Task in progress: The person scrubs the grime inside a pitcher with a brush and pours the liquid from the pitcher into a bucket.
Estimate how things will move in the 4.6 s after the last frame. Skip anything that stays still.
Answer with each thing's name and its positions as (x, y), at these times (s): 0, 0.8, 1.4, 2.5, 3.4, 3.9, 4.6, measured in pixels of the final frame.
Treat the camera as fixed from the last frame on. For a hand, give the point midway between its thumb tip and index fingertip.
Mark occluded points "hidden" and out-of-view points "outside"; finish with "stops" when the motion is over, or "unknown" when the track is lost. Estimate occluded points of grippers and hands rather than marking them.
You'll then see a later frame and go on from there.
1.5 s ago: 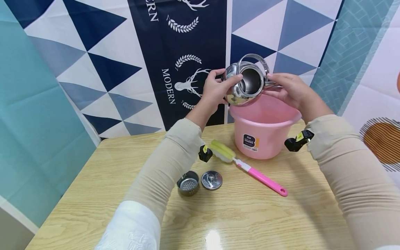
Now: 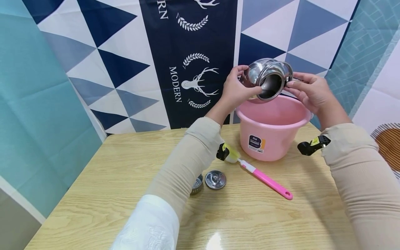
stainless steel teapot pitcher: (265, 80) (267, 78) (268, 76) (273, 70) (273, 68) (274, 64) (274, 56)
left hand: (262, 77) (263, 78) (263, 78) (266, 74) (266, 72) (266, 70) (264, 65)
right hand: (294, 78) (295, 77) (297, 77) (303, 71) (305, 69) (306, 67) (309, 62)

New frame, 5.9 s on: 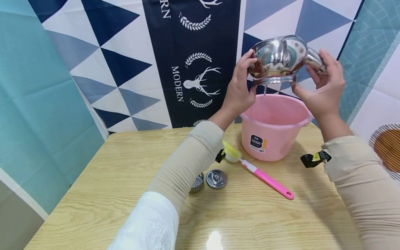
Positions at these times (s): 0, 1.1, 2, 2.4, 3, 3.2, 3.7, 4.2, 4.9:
stainless steel teapot pitcher: (277, 60) (277, 74) (272, 87) (267, 92) (254, 103) (249, 106) (234, 117) (218, 126) (204, 135)
left hand: (262, 72) (261, 84) (263, 79) (259, 77) (247, 86) (241, 89) (225, 99) (208, 109) (197, 123)
right hand: (312, 66) (306, 82) (310, 77) (299, 83) (284, 90) (279, 93) (261, 103) (244, 112) (227, 121)

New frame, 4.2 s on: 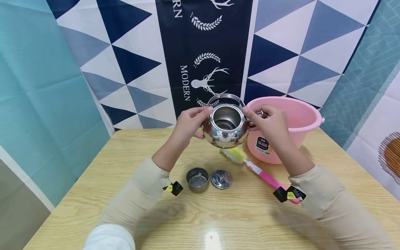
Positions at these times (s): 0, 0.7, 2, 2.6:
stainless steel teapot pitcher: (226, 126) (211, 134) (198, 150) (198, 149)
left hand: (217, 109) (205, 122) (192, 140) (192, 138)
right hand: (253, 113) (235, 122) (218, 142) (222, 138)

